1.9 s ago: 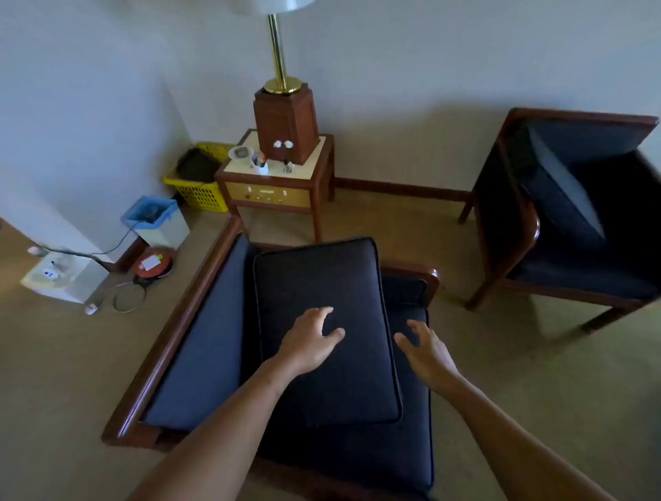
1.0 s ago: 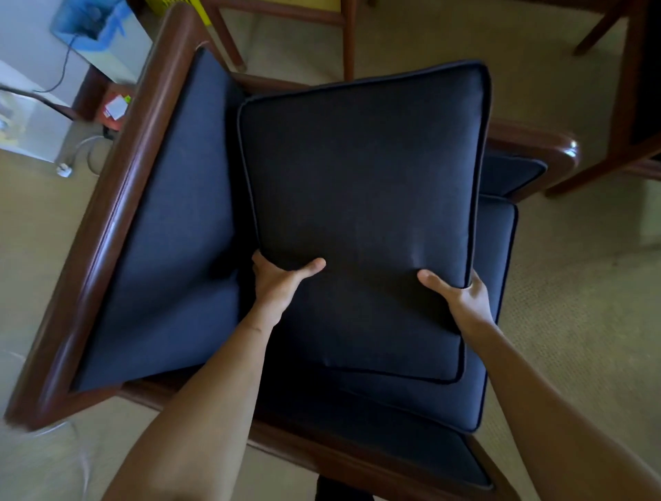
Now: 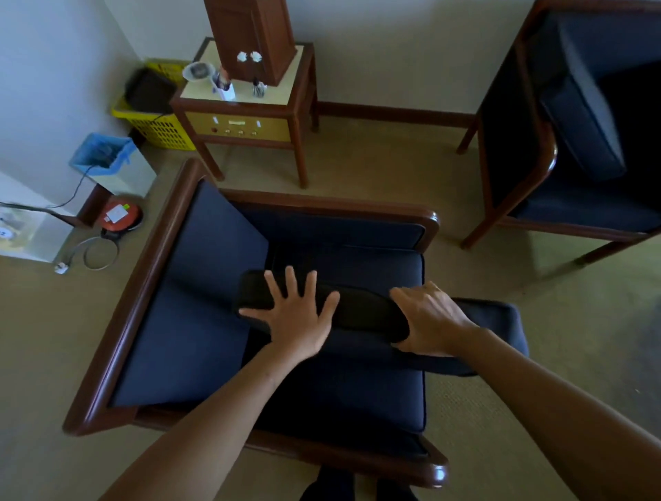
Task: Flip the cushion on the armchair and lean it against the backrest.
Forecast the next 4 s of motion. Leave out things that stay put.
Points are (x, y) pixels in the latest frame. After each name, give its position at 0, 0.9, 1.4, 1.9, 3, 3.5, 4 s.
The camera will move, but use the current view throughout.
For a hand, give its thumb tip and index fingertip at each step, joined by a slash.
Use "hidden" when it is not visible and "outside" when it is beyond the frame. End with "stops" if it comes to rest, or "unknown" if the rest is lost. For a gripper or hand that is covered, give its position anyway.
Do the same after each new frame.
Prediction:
dark navy armchair cushion: (382, 325) (387, 310) (406, 314) (396, 296) (229, 283) (211, 289) (221, 280)
left hand: (334, 290)/(315, 267) (287, 263)/(280, 259) (290, 289)/(280, 287) (272, 340)/(255, 342) (140, 403)/(146, 411) (125, 387)/(130, 400) (158, 338)/(132, 352)
right hand: (392, 341)/(402, 311) (516, 309)/(524, 311) (546, 274)/(546, 278) (496, 193)/(496, 196) (217, 168)/(230, 162) (205, 183)/(217, 171) (228, 200)/(222, 174)

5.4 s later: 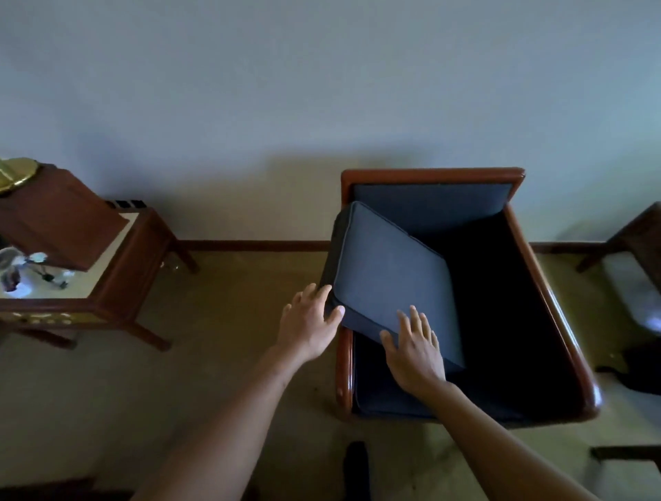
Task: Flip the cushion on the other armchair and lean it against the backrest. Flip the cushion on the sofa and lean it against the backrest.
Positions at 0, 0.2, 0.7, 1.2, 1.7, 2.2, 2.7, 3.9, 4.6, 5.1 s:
dark navy armchair cushion: (390, 281) (390, 281) (388, 275) (447, 299) (483, 297) (481, 283) (467, 231) (442, 190) (479, 190) (479, 190)
left hand: (342, 304)/(328, 282) (360, 295)/(328, 275) (354, 289)/(332, 275) (391, 286)/(377, 270) (416, 244)/(399, 252) (377, 285)/(393, 252) (382, 241)/(383, 217) (397, 214)/(393, 183) (632, 250)/(638, 228) outside
right hand: (385, 331)/(400, 310) (414, 321)/(424, 326) (446, 332)/(424, 347) (506, 327)/(495, 344) (495, 355)/(514, 298) (507, 316)/(503, 279) (486, 241)/(473, 218) (453, 202)/(458, 185) outside outside

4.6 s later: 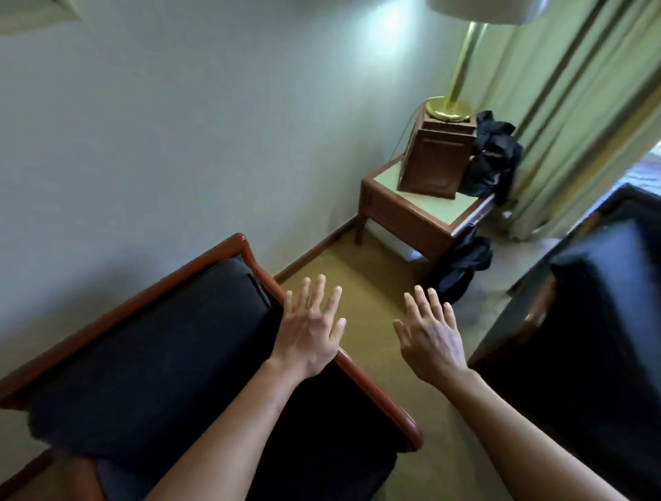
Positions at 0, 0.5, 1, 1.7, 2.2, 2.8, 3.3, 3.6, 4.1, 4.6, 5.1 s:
dark piped sofa cushion: (615, 300) (615, 300) (615, 300) (614, 300) outside outside outside outside outside outside outside
left hand: (343, 319)/(336, 286) (632, 325)/(624, 290) (642, 315)/(602, 296) (615, 305)/(582, 298) outside/(636, 315) outside (648, 314)/outside (648, 282)/(659, 264) outside (645, 240)/outside outside
right hand: (396, 322)/(408, 294) outside outside outside outside outside outside outside outside outside outside

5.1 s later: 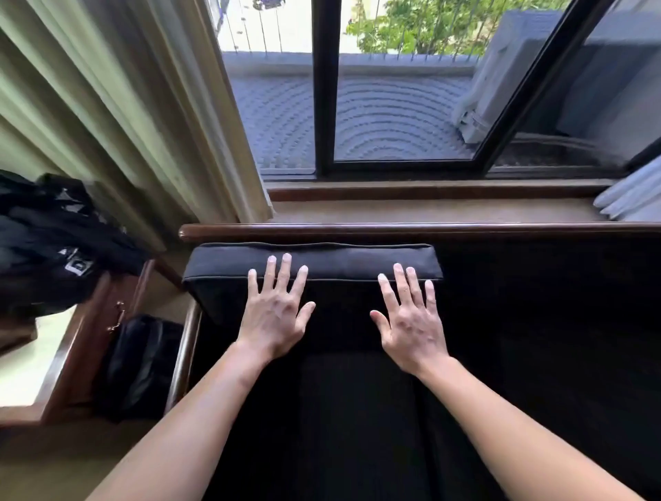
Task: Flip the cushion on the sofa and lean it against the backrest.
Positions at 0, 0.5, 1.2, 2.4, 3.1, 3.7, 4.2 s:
dark piped sofa cushion: (584, 387) (584, 387) (609, 408) (535, 457) (533, 444) (594, 441) (581, 422)
left hand: (312, 306)/(301, 268) (527, 375)/(502, 341) (559, 392)/(492, 383) (500, 464)/(443, 462) (466, 386)/(412, 393) (500, 457)/(478, 442) (506, 417)/(471, 400)
right hand: (376, 315)/(385, 277) (585, 387)/(583, 362) outside (623, 457)/(657, 442) (607, 378)/(630, 385) outside outside

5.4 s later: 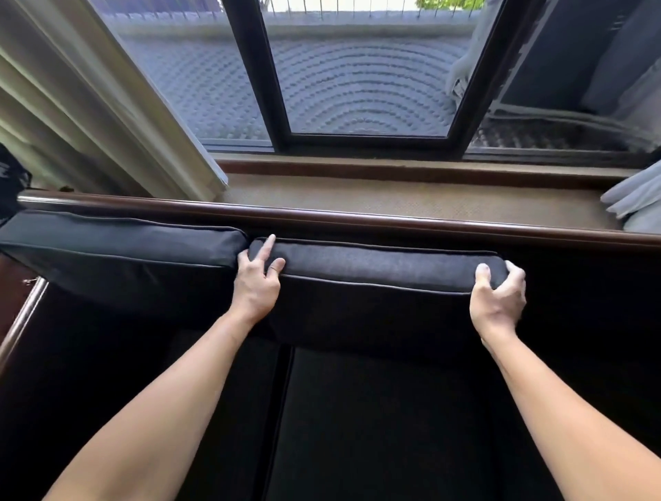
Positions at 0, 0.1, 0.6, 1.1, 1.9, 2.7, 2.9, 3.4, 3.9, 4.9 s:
dark piped sofa cushion: (377, 294) (377, 296) (353, 292) stops
dark piped sofa cushion: (600, 480) (600, 480) (600, 480) (600, 480) (604, 498) outside outside (579, 478) (572, 497) (649, 375)
left hand: (280, 262)/(273, 239) (279, 267)/(277, 248) (396, 329)/(383, 303) (587, 471)/(556, 432) (546, 461)/(504, 468) outside outside outside outside outside
right hand: (487, 267)/(505, 265) (488, 267)/(505, 269) (541, 357)/(561, 336) outside outside outside outside outside outside outside

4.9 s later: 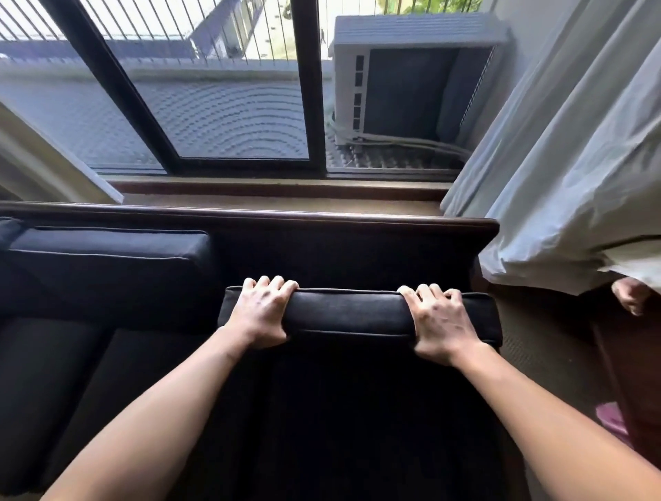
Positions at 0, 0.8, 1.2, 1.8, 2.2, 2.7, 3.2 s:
dark piped sofa cushion: (114, 274) (114, 274) (114, 274) (114, 274) (122, 268) (133, 269) (149, 270)
dark piped sofa cushion: (359, 325) (369, 292) (382, 293) (403, 289) stops
left hand: (287, 337)/(291, 290) (311, 285)/(319, 237) (302, 289)/(313, 241) (122, 253)/(123, 246) (71, 243)/(24, 244) (61, 247)/(24, 247) (78, 250)/(36, 241)
right hand: (425, 346)/(408, 298) (431, 288)/(420, 249) (386, 296)/(376, 255) (194, 265)/(203, 259) (196, 275)/(206, 245) (211, 269)/(209, 266) (223, 269)/(233, 259)

